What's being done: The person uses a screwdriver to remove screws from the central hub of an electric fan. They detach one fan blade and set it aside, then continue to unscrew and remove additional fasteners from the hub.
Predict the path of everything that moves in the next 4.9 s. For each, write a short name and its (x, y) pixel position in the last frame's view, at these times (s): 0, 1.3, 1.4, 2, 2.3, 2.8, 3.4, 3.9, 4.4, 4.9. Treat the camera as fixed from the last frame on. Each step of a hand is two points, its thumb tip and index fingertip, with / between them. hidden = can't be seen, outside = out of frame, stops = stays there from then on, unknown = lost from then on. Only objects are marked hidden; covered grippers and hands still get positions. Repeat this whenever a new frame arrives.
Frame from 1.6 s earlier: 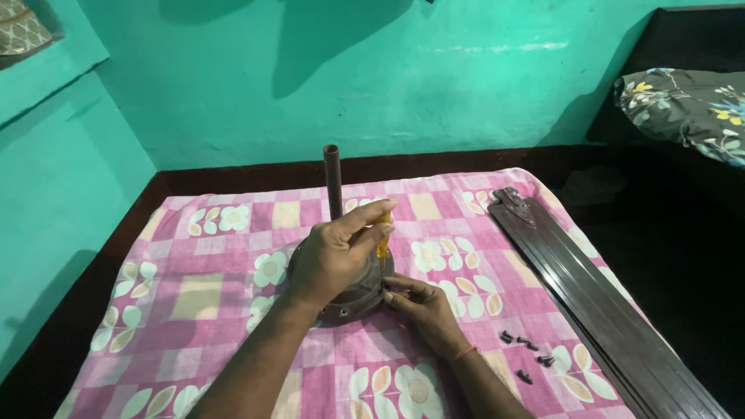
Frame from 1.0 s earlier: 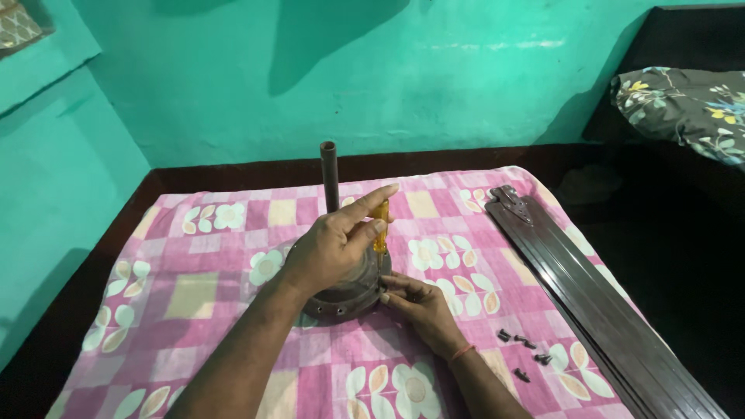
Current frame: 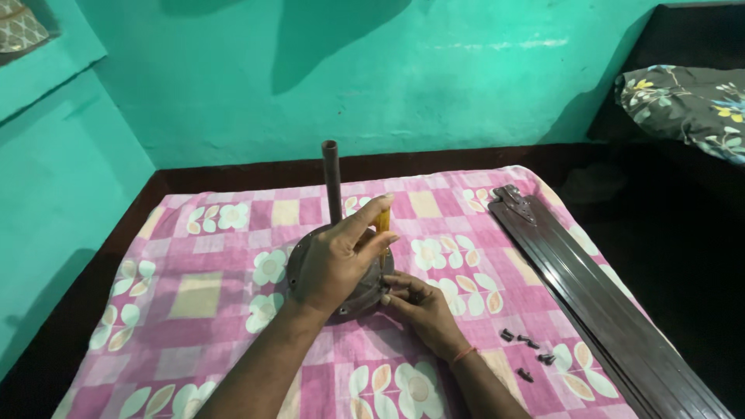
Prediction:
left hand: (397, 238)/(387, 197) (382, 225)/(387, 195) (383, 219)/(386, 195) (384, 222)/(386, 196) (381, 223)/(383, 198) (375, 214)/(382, 192) (377, 219)/(382, 193) stops

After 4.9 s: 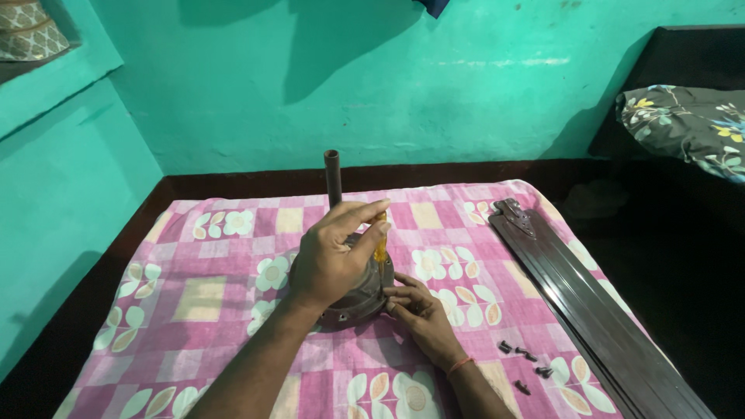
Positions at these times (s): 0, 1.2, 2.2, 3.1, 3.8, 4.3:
left hand: (384, 227)/(385, 205) (383, 221)/(386, 199) (389, 230)/(385, 203) (384, 232)/(380, 204) (380, 233)/(374, 202) (378, 232)/(366, 208)
right hand: (392, 307)/(385, 294) (391, 305)/(385, 294) (392, 303)/(384, 295) (389, 305)/(385, 296) (386, 304)/(382, 293) (379, 296)/(382, 289)

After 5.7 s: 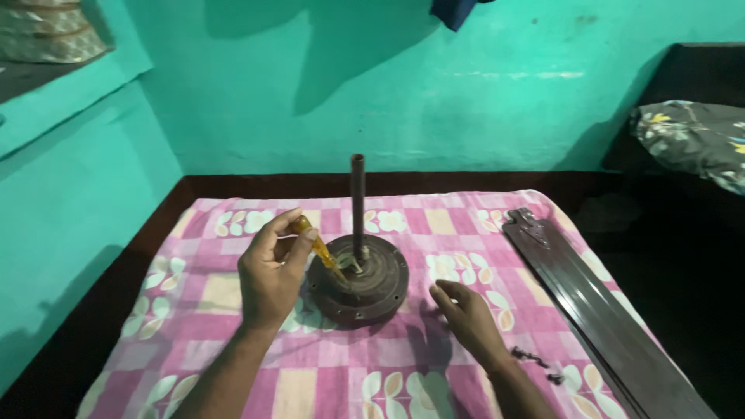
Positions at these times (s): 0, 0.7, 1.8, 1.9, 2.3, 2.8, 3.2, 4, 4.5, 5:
yellow-handled screwdriver: (325, 255) (330, 248) (351, 239) (351, 239) (369, 247) (397, 247) (398, 249) (400, 248) (405, 248) (410, 249)
left hand: (312, 234)/(301, 212) (316, 228)/(305, 205) (339, 222)/(330, 198) (339, 222)/(331, 198) (360, 228)/(354, 204) (391, 228)/(385, 204) (395, 227)/(387, 205) (403, 229)/(393, 202) (402, 226)/(410, 198) (411, 229)/(418, 202)
right hand: (435, 289)/(435, 286) (398, 307)/(399, 320) (407, 295)/(423, 279) (400, 299)/(420, 277) (400, 306)/(407, 272) (412, 306)/(407, 282) (413, 305)/(407, 283) (413, 305)/(407, 284) (412, 305)/(419, 273) (414, 308)/(414, 279)

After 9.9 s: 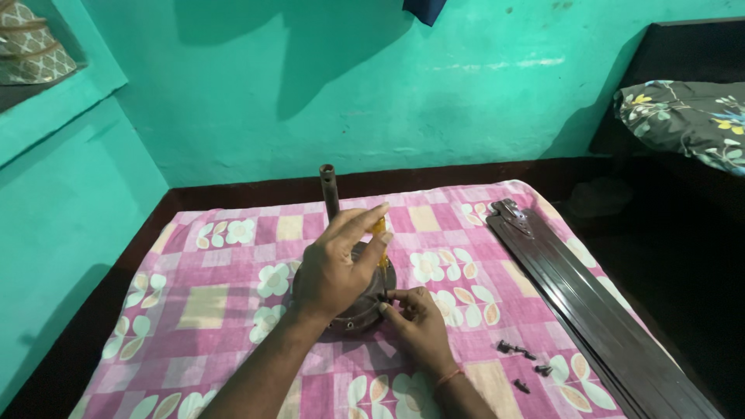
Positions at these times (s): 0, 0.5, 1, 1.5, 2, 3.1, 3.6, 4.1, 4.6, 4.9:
yellow-handled screwdriver: (383, 260) (380, 260) (378, 257) (373, 258) (371, 260) (334, 267) (286, 269) (258, 275) stops
small dark screw: (385, 300) (384, 299) (382, 299) (382, 298) (380, 298) (500, 347) (499, 368) stops
left hand: (387, 239)/(382, 209) (382, 234)/(384, 208) (382, 238)/(380, 205) (373, 235)/(376, 204) (380, 238)/(373, 213) (328, 250)/(318, 227) (271, 247)/(262, 225) (244, 254)/(234, 232) (246, 252)/(235, 230) (237, 257)/(229, 235)
right hand: (383, 308)/(385, 296) (383, 306)/(386, 299) (381, 306)/(386, 299) (380, 306)/(386, 297) (379, 304)/(383, 298) (507, 350)/(509, 341) (408, 309)/(408, 297) (390, 286)/(391, 277) (375, 300)/(392, 277) (355, 287)/(377, 261)

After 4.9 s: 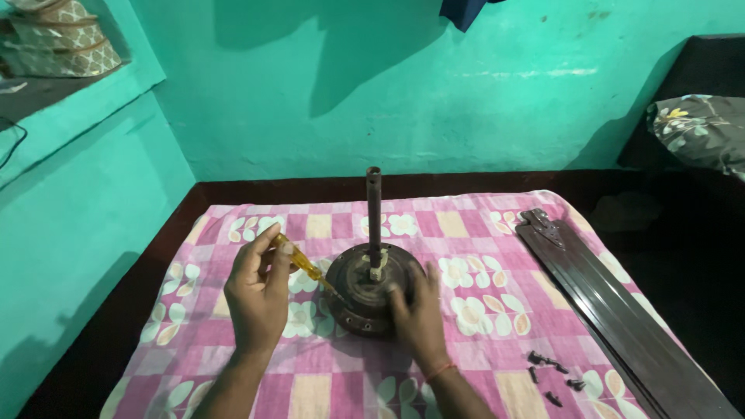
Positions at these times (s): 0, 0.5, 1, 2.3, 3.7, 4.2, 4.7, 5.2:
yellow-handled screwdriver: (307, 267) (321, 265) (314, 273) (306, 304) (343, 320) (350, 325) (355, 339) (347, 337)
left hand: (288, 248)/(280, 226) (303, 246)/(295, 224) (291, 257)/(280, 237) (271, 320)/(263, 307) (329, 360)/(324, 359) (341, 372)/(336, 367) (357, 382)/(358, 368) (344, 372)/(330, 345)
right hand: (391, 285)/(413, 261) (418, 296)/(427, 281) (399, 304)/(410, 293) (379, 294)/(384, 268) (388, 286)/(390, 276) (387, 287)/(389, 276) stops

